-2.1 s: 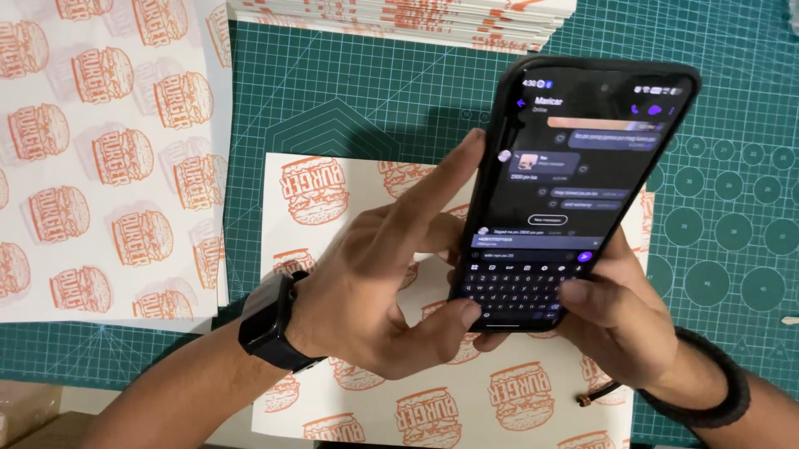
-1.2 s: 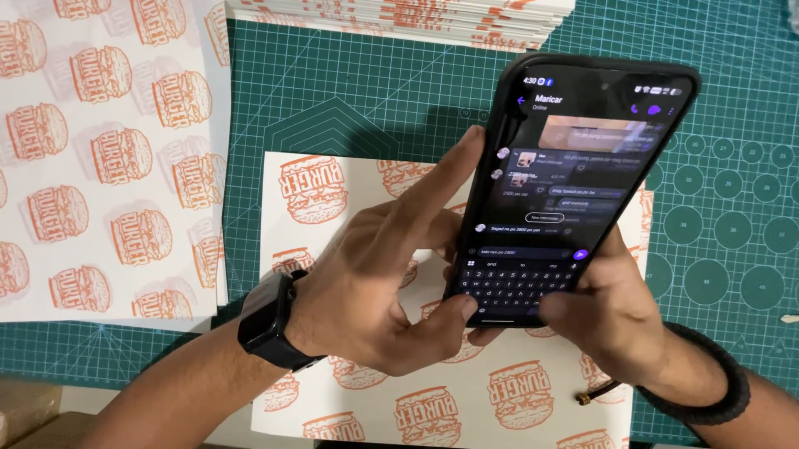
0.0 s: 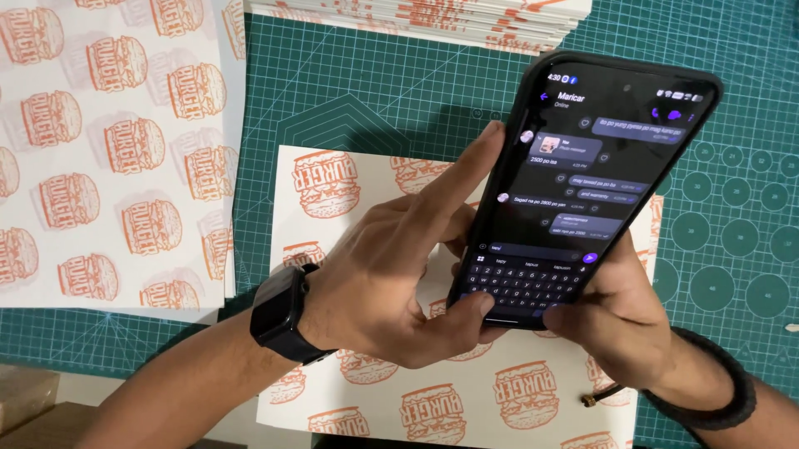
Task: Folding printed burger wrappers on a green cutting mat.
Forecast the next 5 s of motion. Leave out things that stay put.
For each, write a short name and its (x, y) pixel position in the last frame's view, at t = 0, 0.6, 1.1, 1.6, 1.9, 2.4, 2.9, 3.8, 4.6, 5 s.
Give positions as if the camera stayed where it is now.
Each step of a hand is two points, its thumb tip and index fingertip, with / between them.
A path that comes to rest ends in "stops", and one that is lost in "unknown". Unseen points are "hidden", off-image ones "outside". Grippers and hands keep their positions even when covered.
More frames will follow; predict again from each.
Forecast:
left hand: (490, 295)/(483, 139) (484, 297)/(482, 143) (513, 300)/(476, 142) (493, 300)/(482, 143) (487, 293)/(485, 150) (490, 272)/(478, 148) (495, 292)/(488, 153) (490, 288)/(480, 149) (496, 292)/(485, 150) (490, 289)/(482, 148)
right hand: (554, 313)/(560, 215) (534, 312)/(528, 242) (532, 314)/(509, 270) (522, 303)/(504, 267) (502, 316)/(500, 236) (536, 315)/(555, 215) (555, 299)/(550, 216) (501, 317)/(492, 291) (599, 268)/(538, 201) (547, 301)/(543, 213)

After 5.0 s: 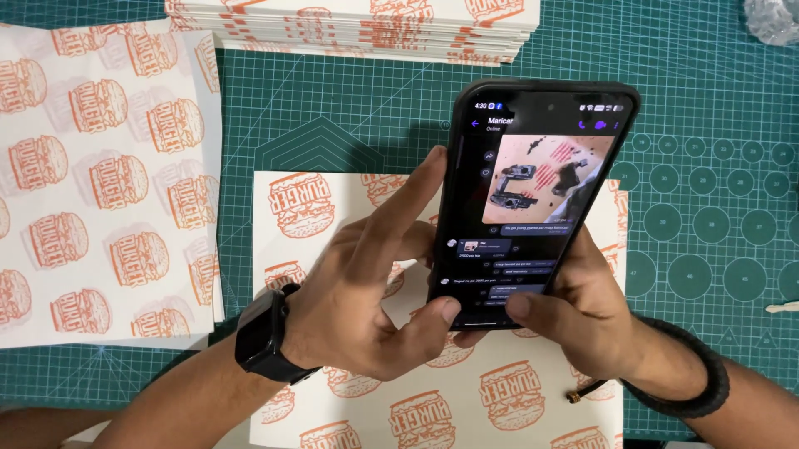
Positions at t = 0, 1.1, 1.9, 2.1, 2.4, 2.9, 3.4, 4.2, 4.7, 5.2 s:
left hand: (453, 295)/(428, 163) (428, 258)/(427, 162) (431, 256)/(426, 162) (430, 257)/(425, 161) (432, 257)/(427, 161) (432, 266)/(433, 160) (432, 268)/(433, 165) (432, 267)/(433, 164) (430, 266)/(432, 164) (438, 265)/(441, 162)
right hand: (511, 302)/(504, 218) (565, 274)/(498, 205) (571, 262)/(504, 198) (570, 264)/(505, 202) (559, 268)/(501, 203) (523, 288)/(499, 220) (517, 289)/(483, 231) (518, 289)/(498, 227) (517, 291)/(490, 227) (572, 288)/(493, 208)

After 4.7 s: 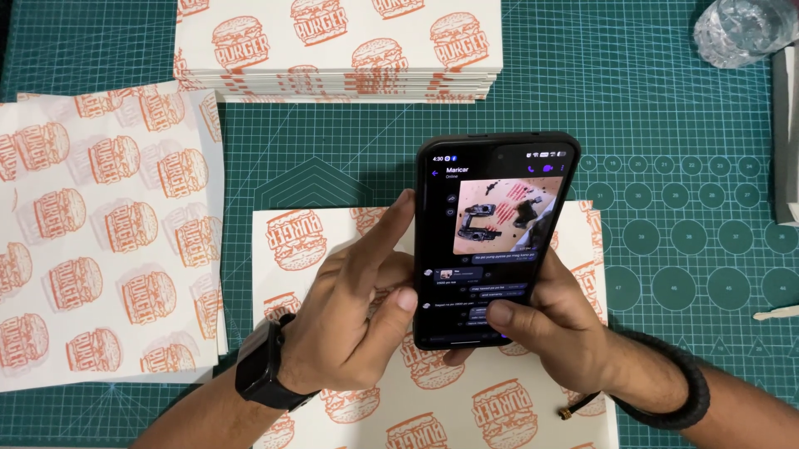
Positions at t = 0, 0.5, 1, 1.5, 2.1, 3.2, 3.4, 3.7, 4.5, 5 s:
black smartphone: (489, 239) (492, 236) (676, 112) (712, 147) (703, 141) (705, 151) stops
printed burger wrapper sheets: (431, 368) (431, 368) (431, 368) (431, 368) (431, 368) (431, 368) (431, 368) (430, 342) (472, 317) (474, 321)
left hand: (411, 291)/(404, 199) (414, 289)/(409, 198) (434, 274)/(473, 249) (441, 277)/(471, 266) (434, 276)/(468, 265) (472, 292)/(490, 281) (552, 233)/(555, 218) (529, 232)/(529, 214) (507, 233)/(543, 249) (513, 234)/(542, 246)
right hand: (492, 310)/(466, 252) (532, 305)/(467, 234) outside/(644, 103) outside/(701, 153) (662, 206)/(793, 118) (583, 251)/(621, 213) (584, 243)/(622, 216) (607, 258)/(627, 233) (594, 231)/(628, 205) (598, 227)/(637, 191)

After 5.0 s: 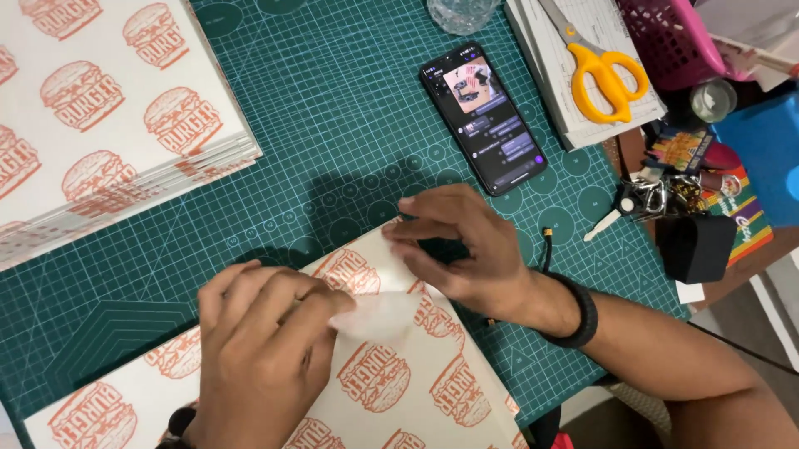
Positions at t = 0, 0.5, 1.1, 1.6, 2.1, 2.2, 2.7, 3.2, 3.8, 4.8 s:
right hand: (399, 250)/(406, 209) (391, 256)/(401, 220) (396, 278)/(403, 257) (418, 273)/(424, 270) (516, 134)/(514, 118) (511, 129)/(507, 118) (392, 252)/(396, 237) (404, 273)/(409, 250) (383, 266)/(387, 243) (387, 286)/(393, 263)

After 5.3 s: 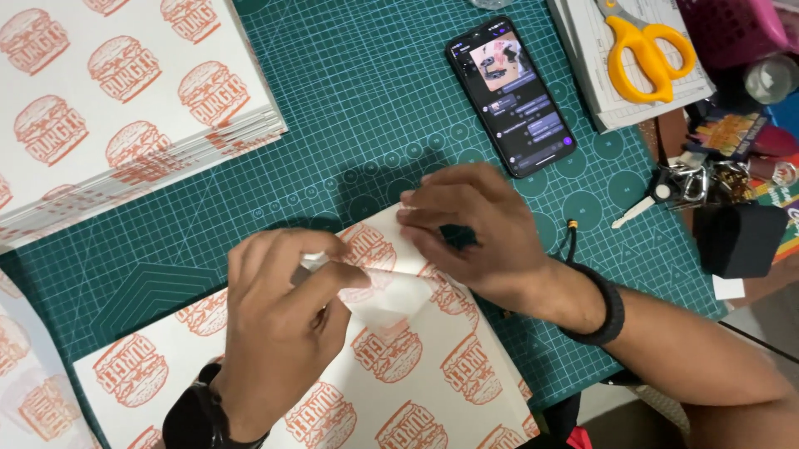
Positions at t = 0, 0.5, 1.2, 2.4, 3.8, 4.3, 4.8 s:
left hand: (325, 278)/(360, 285) (345, 262)/(363, 277) (344, 270)/(365, 277) (337, 272)/(361, 275) (340, 270)/(361, 273) (340, 274)/(361, 277) (346, 268)/(359, 276)
right hand: (408, 232)/(407, 202) (407, 231)/(410, 195) (411, 252)/(427, 234) (411, 232)/(415, 194) (411, 233)/(413, 199) (408, 239)/(414, 226) (407, 250)/(415, 230)

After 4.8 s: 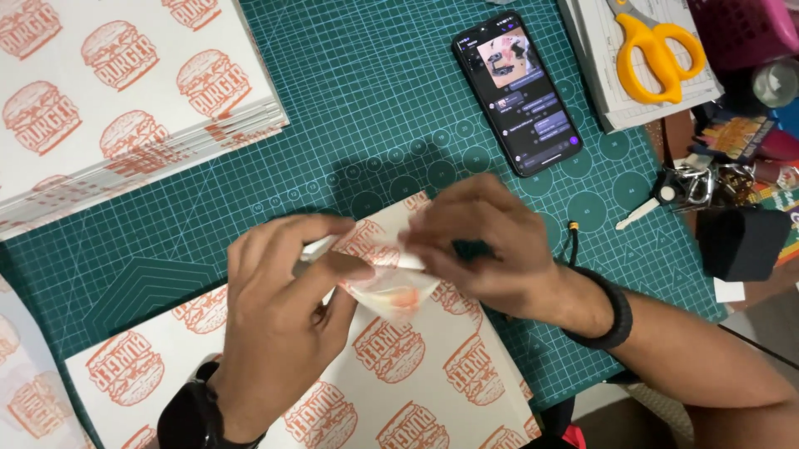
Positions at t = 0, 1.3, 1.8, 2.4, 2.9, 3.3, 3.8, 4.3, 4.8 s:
left hand: (349, 267)/(363, 276) (342, 279)/(360, 279) (340, 275)/(361, 275) (351, 268)/(351, 271) (349, 267)/(361, 278) (348, 269)/(358, 266) (345, 268)/(357, 274) (332, 270)/(360, 288) (342, 271)/(362, 282)
right hand: (411, 251)/(420, 230) (408, 256)/(414, 223) (426, 254)/(427, 240) (418, 232)/(414, 201) (415, 232)/(414, 194) (416, 237)/(421, 201) (527, 118)/(524, 90) (431, 207)/(438, 180) (410, 250)/(415, 231)

